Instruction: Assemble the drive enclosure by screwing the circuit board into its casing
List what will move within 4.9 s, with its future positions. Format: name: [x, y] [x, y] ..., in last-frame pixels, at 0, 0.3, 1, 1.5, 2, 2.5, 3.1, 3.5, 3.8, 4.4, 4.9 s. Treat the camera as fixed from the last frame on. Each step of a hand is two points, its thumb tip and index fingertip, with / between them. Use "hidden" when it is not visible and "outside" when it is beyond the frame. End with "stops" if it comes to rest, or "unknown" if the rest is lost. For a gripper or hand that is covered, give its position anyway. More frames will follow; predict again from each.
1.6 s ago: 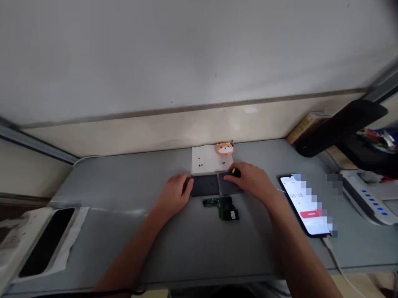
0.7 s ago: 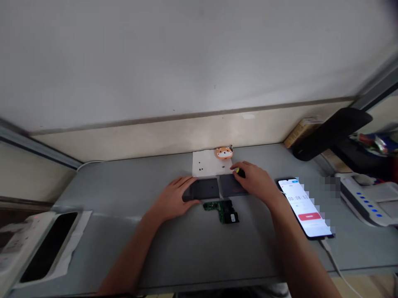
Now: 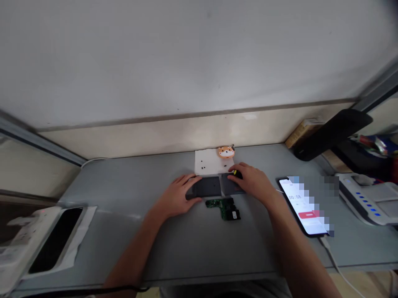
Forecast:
black and yellow screwdriver: [238, 174] [237, 174] [247, 172] [240, 219] [238, 205] [224, 189] [223, 190] [231, 184] [267, 177] [246, 166] [245, 166]
green circuit board: [226, 208] [226, 208] [226, 208] [223, 206] [218, 193] [210, 185] [210, 186] [211, 187] stops
left hand: [200, 197]/[202, 178] [201, 197]/[201, 179] [199, 196]/[201, 177] [200, 198]/[200, 174] [199, 199]/[199, 173] [199, 199]/[197, 167] [199, 199]/[199, 168] [200, 199]/[200, 170] [212, 199]/[215, 173] [214, 195]/[216, 174] [214, 195]/[215, 175]
right hand: [230, 175]/[229, 173] [229, 176]/[229, 176] [236, 170]/[231, 170] [230, 221]/[228, 213] [225, 205]/[223, 196] [217, 193]/[214, 187] [217, 195]/[214, 187] [223, 189]/[216, 177] [276, 160]/[261, 159] [244, 158]/[243, 166] [252, 153]/[244, 164]

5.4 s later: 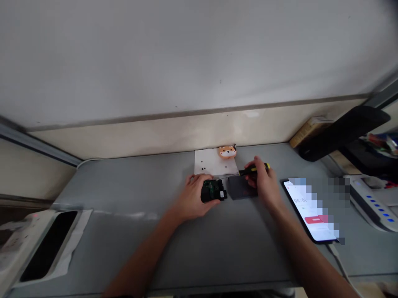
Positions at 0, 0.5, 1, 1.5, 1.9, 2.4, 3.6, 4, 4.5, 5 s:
black and yellow screwdriver: [248, 171] [241, 177] [244, 182] [242, 179] [240, 180] [240, 180] [233, 169] [231, 168] [232, 170] [234, 171]
left hand: [216, 200]/[214, 180] [211, 188]/[213, 189] [215, 191]/[217, 188] [217, 203]/[217, 179] [217, 200]/[217, 181] [217, 198]/[216, 187] [217, 198]/[217, 190] stops
right hand: [252, 153]/[245, 169] [246, 159]/[240, 175] [237, 178]/[241, 179] [231, 176]/[235, 178] [229, 177]/[233, 178] [228, 176]/[233, 178] [223, 165]/[226, 164] [242, 156]/[232, 165] [241, 156]/[235, 164] [242, 156]/[239, 164]

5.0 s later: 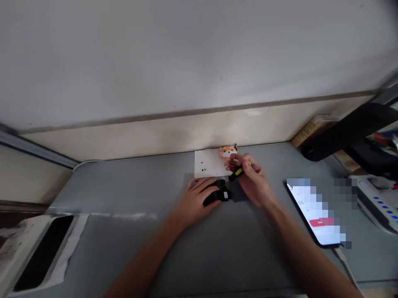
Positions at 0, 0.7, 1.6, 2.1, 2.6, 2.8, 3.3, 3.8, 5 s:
black and yellow screwdriver: [236, 173] [243, 173] [244, 173] [247, 164] [237, 174] stops
tiny dark board screw: [227, 168] [227, 168] [227, 168] [227, 166] [208, 183] [207, 183] hidden hidden hidden
left hand: [219, 198]/[221, 191] [219, 198]/[220, 191] [218, 197]/[219, 190] [210, 192]/[216, 187] [205, 184]/[207, 184] stops
right hand: [244, 158]/[241, 165] [242, 160]/[238, 169] [233, 163]/[239, 173] [248, 151]/[245, 163] [243, 155]/[236, 172] [244, 154]/[236, 172] [241, 156]/[235, 174] [241, 156]/[235, 173] [240, 157]/[237, 167]

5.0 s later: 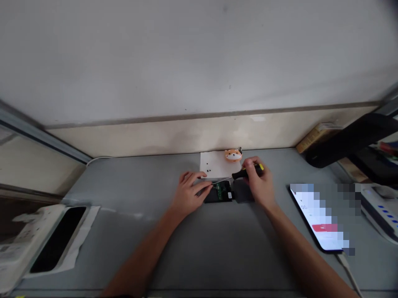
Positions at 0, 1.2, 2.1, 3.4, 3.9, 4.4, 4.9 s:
black and yellow screwdriver: [240, 174] [231, 173] [222, 172] [216, 169] [222, 171] stops
right hand: [245, 159]/[242, 169] [231, 168]/[231, 170] [217, 164]/[220, 169] [216, 157]/[220, 161] [218, 158]/[220, 169] [223, 153]/[229, 162] [217, 159]/[223, 166]

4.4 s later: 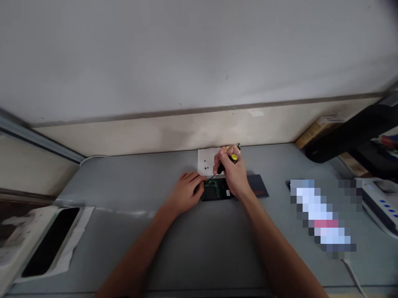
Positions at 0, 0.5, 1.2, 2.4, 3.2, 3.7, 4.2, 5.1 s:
black and yellow screwdriver: [222, 167] [220, 168] [220, 165] [223, 167] [260, 193] [245, 196] [258, 170] [232, 168]
dark gray enclosure cover with red logo: [253, 186] [253, 186] [253, 186] [253, 186] [248, 189] [231, 191] [223, 190] [222, 187]
left hand: [200, 183]/[207, 183] [200, 183]/[208, 182] [200, 183]/[207, 182] [200, 183]/[207, 183] [204, 202]/[210, 179] [209, 202]/[213, 177] [212, 203]/[215, 179] [207, 188]/[212, 184]
right hand: [220, 149]/[227, 159] [214, 156]/[221, 163] [234, 146]/[218, 159] [222, 151]/[226, 159] [257, 202]/[241, 179] [236, 205]/[226, 182] [266, 150]/[247, 156] [239, 160]/[231, 168]

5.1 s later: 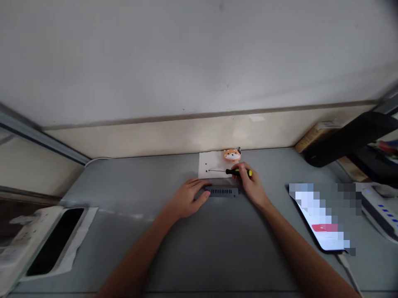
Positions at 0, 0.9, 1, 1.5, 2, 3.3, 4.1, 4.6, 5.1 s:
black and yellow screwdriver: [233, 171] [238, 177] [238, 177] [232, 170] [230, 168] [250, 173] [234, 172] [241, 170] [253, 170]
dark gray enclosure base tray: [221, 194] [222, 189] [221, 188] [220, 188] [210, 189] [217, 190] [217, 193] [220, 191] [224, 193]
dark gray enclosure cover with red logo: [223, 190] [222, 182] [221, 182] [220, 182] [211, 183] [218, 184] [218, 186] [221, 201] [227, 201]
tiny black screw: [206, 171] [206, 171] [206, 171] [206, 171] [206, 171] [206, 171] [208, 170] [215, 167] [221, 167]
left hand: [208, 190]/[213, 186] [205, 190]/[210, 185] [205, 190]/[210, 187] [203, 190]/[209, 191] [195, 188]/[200, 189] [214, 191]/[221, 189] [204, 194]/[210, 189] [208, 189]/[211, 180] [213, 201]/[216, 190]
right hand: [239, 163]/[231, 171] [253, 158]/[241, 174] [253, 158]/[240, 174] [238, 163]/[231, 169] [233, 164]/[228, 166] [257, 164]/[254, 171] [236, 165]/[232, 171] [245, 161]/[242, 169] [259, 161]/[257, 170]

